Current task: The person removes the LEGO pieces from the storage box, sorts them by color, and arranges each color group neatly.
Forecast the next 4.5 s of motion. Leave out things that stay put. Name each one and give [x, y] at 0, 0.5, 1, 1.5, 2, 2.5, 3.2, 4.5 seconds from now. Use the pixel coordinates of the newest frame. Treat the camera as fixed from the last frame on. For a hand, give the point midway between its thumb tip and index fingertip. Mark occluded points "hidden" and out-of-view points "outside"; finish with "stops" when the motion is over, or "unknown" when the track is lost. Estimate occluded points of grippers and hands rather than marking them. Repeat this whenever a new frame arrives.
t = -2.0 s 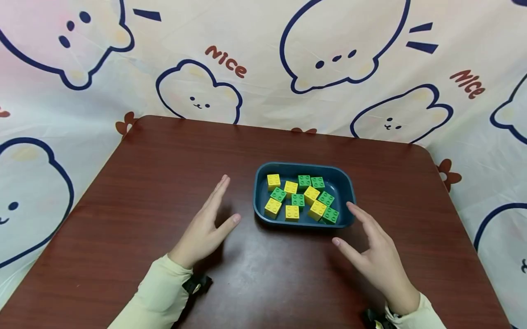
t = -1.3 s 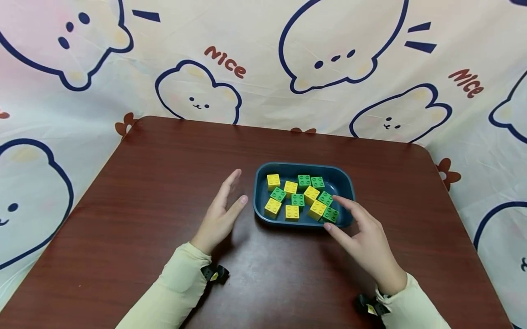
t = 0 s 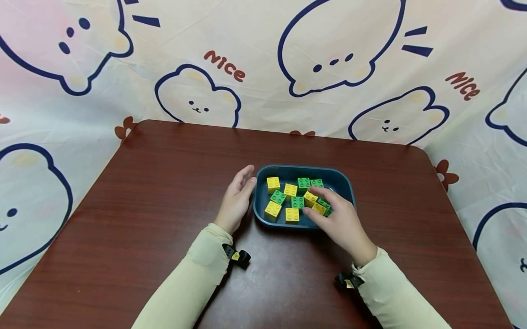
right hand: [300, 199] [295, 194] [292, 190] [289, 187] [286, 188] [283, 189] [281, 188] [286, 195]

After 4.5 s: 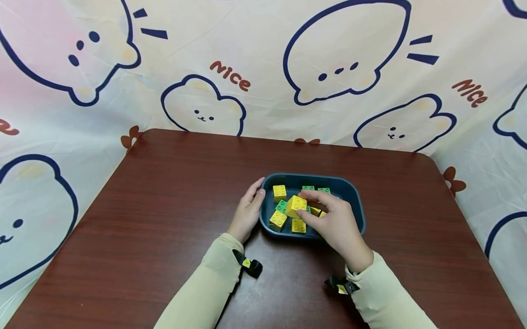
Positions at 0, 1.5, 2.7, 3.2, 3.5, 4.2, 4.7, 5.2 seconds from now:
yellow LEGO brick: [296, 207] [273, 260] stops
right hand: [293, 203] [267, 259] [266, 259] [276, 246] [292, 226] [306, 206] [309, 201] [308, 200]

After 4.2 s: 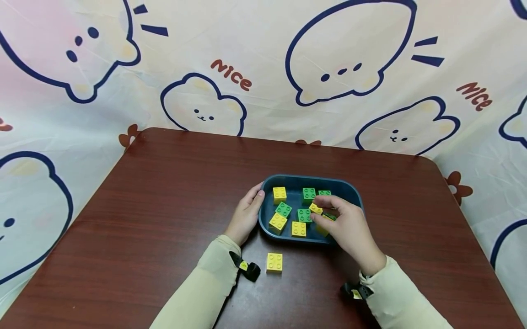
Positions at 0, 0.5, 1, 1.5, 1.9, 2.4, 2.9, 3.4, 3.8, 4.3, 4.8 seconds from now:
yellow LEGO brick: [315, 209] [315, 209] [317, 207] [317, 207] [317, 208] [318, 207] [316, 212] [310, 226] [303, 243] [295, 259] [291, 263]
right hand: [307, 208] [310, 204] [309, 202] [309, 204] [308, 205] [312, 201] [312, 206] [306, 221] [297, 240] [288, 254] [283, 259]

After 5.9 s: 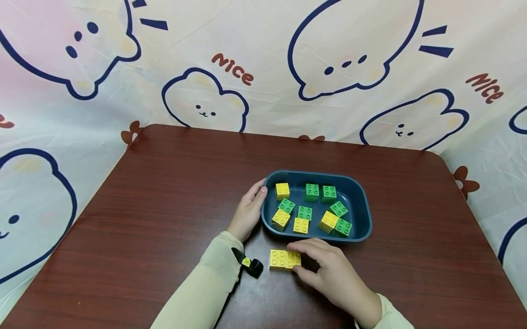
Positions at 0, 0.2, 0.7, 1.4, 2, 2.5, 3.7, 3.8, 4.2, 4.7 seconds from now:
yellow LEGO brick: [329, 221] [329, 221] [329, 221] [329, 221] [329, 221] [329, 219] [325, 220] [325, 220] [326, 224] [323, 248]
right hand: [284, 257] [287, 253] [299, 237] [311, 216] [312, 212] [312, 214] [310, 213] [311, 213] [312, 217] [310, 241]

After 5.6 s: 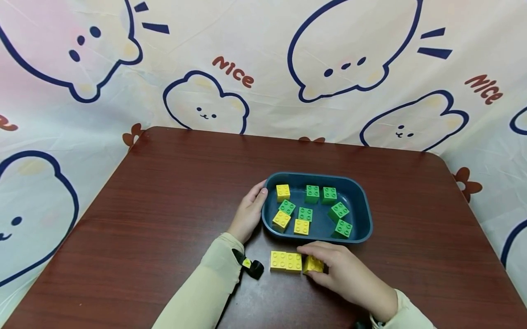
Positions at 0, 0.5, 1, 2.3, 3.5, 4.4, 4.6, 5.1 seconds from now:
right hand: [296, 261] [290, 262] [288, 262] [288, 241] [279, 207] [275, 191] stops

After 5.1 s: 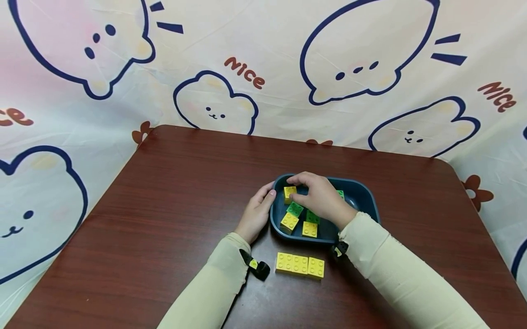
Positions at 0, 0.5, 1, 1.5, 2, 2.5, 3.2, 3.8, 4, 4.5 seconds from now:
yellow LEGO brick: [290, 195] [291, 194] [291, 194] [294, 193] [301, 194] [306, 203] [320, 226] [329, 247] [330, 251] [333, 257]
right hand: [283, 189] [285, 191] [286, 192] [290, 191] [299, 192] [306, 202] [322, 226] [329, 248] [330, 252] [333, 257]

